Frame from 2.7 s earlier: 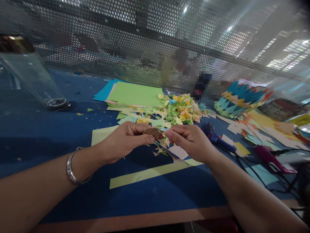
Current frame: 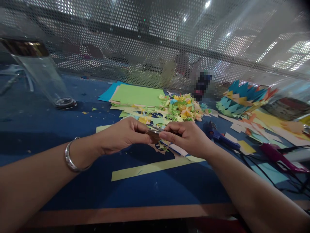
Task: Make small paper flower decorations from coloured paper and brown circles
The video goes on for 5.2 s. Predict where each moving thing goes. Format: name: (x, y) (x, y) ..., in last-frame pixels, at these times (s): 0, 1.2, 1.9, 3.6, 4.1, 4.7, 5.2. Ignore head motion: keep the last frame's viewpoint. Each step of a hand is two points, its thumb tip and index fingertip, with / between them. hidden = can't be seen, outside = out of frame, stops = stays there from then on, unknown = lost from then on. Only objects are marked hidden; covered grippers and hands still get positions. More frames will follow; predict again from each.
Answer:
small metal scissors: (157, 130) (162, 126) (169, 129) (177, 122) (169, 122) (174, 119) (174, 119)
brown cardboard circle: (153, 136) (153, 142) (148, 147) hidden (157, 128) (167, 125) (168, 124)
left hand: (155, 142)/(163, 141) (157, 148)/(154, 150) (151, 149)/(149, 143) (138, 108)/(136, 112) (161, 130)/(158, 127) (126, 124)/(123, 121) (132, 122)/(127, 119)
right hand: (160, 136)/(166, 141) (163, 128)/(177, 136) (167, 131)/(181, 137) (170, 123)/(183, 131) (163, 129)/(169, 131) (171, 123)/(177, 126) (171, 123)/(180, 127)

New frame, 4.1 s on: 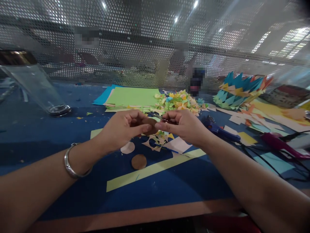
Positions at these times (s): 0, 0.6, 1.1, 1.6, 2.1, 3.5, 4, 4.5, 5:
small metal scissors: (162, 119) (168, 116) (168, 116) (168, 115) (164, 112) (161, 114) (156, 121) (169, 108) (164, 108)
brown cardboard circle: (151, 126) (162, 122) (162, 122) (161, 121) (154, 119) (149, 123) (147, 122) (156, 114) (151, 120)
small light green paper piece: (125, 120) (125, 120) (127, 120) (110, 93) (146, 114) (145, 116) (143, 114) (145, 123) (148, 113)
left hand: (154, 128)/(152, 125) (120, 126)/(117, 123) (127, 123)/(122, 120) (118, 98)/(115, 99) (152, 128)/(154, 118) (151, 119)/(155, 115) (151, 120)/(154, 117) (146, 114)/(151, 115) (150, 116)/(154, 113)
right hand: (156, 126)/(164, 128) (166, 120)/(173, 122) (165, 120)/(175, 124) (164, 119)/(174, 123) (159, 118)/(163, 122) (156, 123)/(157, 117) (151, 131)/(151, 115) (164, 112)/(168, 123) (157, 114)/(162, 120)

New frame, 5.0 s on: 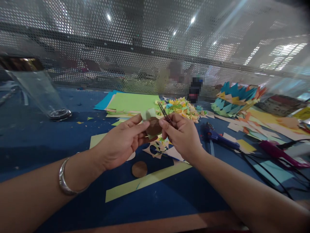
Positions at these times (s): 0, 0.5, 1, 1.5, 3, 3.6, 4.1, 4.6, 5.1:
small metal scissors: (166, 115) (165, 115) (157, 123) (157, 128) (157, 130) (162, 121) (163, 120) (160, 116) (158, 120)
brown cardboard circle: (154, 127) (150, 127) (148, 129) (148, 131) (150, 125) (151, 131) (150, 131) (143, 123) (148, 125)
small light green paper piece: (151, 120) (149, 117) (145, 119) (146, 121) (147, 115) (152, 119) (151, 119) (144, 110) (147, 112)
left hand: (153, 123)/(157, 120) (153, 128)/(155, 118) (154, 128)/(156, 119) (148, 122)/(153, 122) (155, 127)/(157, 123) (156, 133)/(151, 108) (156, 131)/(156, 127) (148, 122)/(145, 118) (152, 125)/(149, 122)
right hand: (160, 120)/(164, 127) (160, 120)/(158, 121) (154, 134)/(153, 119) (152, 137)/(151, 120) (151, 138)/(154, 119) (155, 128)/(158, 126) (156, 126)/(160, 128) (165, 115)/(161, 128) (160, 120)/(162, 136)

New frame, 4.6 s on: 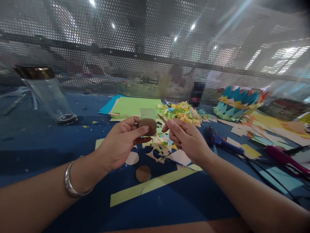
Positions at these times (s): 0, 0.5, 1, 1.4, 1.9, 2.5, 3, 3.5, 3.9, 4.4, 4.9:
small metal scissors: (164, 121) (162, 125) (162, 124) (162, 124) (162, 127) (162, 128) stops
brown cardboard circle: (147, 127) (152, 129) (153, 130) (153, 131) (151, 130) (150, 131) (151, 132) (151, 132) stops
small light green paper piece: (148, 115) (152, 117) (151, 117) (152, 117) (154, 118) (157, 120) (158, 120) (159, 121) (159, 123) stops
left hand: (152, 127)/(149, 123) (157, 130)/(153, 127) (156, 130)/(153, 127) (156, 129)/(153, 127) (155, 130)/(156, 128) (155, 130)/(156, 124) (156, 132)/(153, 123) (155, 132)/(154, 126) (154, 133)/(151, 122) (153, 132)/(151, 116) (153, 135)/(150, 117)
right hand: (169, 120)/(165, 132) (164, 125)/(166, 140) (166, 124)/(167, 141) (166, 125)/(168, 140) (164, 127)/(172, 142) (165, 127)/(173, 142) (165, 127)/(172, 141) (165, 128)/(174, 142) stops

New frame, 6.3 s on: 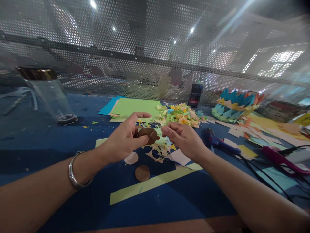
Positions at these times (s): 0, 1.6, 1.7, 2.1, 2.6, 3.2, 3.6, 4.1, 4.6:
small metal scissors: (160, 127) (158, 134) (158, 134) (157, 134) (164, 135) (160, 129) stops
right hand: (161, 129)/(165, 138) (159, 136)/(169, 146) (159, 136)/(169, 147) (160, 136)/(173, 147) (155, 140)/(163, 143) (162, 130)/(166, 141) (160, 133)/(165, 144) (161, 133)/(170, 145) (159, 133)/(165, 139)

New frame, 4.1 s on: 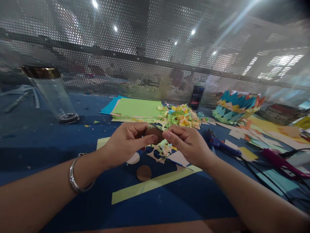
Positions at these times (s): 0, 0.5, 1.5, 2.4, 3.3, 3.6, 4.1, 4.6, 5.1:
small metal scissors: (161, 130) (163, 129) (162, 130) (162, 133) (161, 132) (165, 126) (169, 134) (168, 140) (168, 140)
brown cardboard circle: (154, 135) (152, 134) (152, 133) (152, 137) (149, 137) (149, 141) (150, 159) stops
left hand: (160, 138)/(160, 141) (159, 136)/(158, 139) (159, 135)/(159, 136) (160, 142)/(160, 142) (155, 141)/(155, 143) (153, 144)/(155, 142) (149, 157)/(150, 148) (149, 156)/(152, 147) (142, 151)/(151, 149)
right hand: (163, 134)/(172, 145) (162, 134)/(167, 139) (162, 134)/(166, 141) (163, 136)/(171, 147) (163, 136)/(175, 146) (166, 130)/(174, 139) (162, 136)/(175, 142) (164, 144)/(175, 145) (165, 144)/(174, 144)

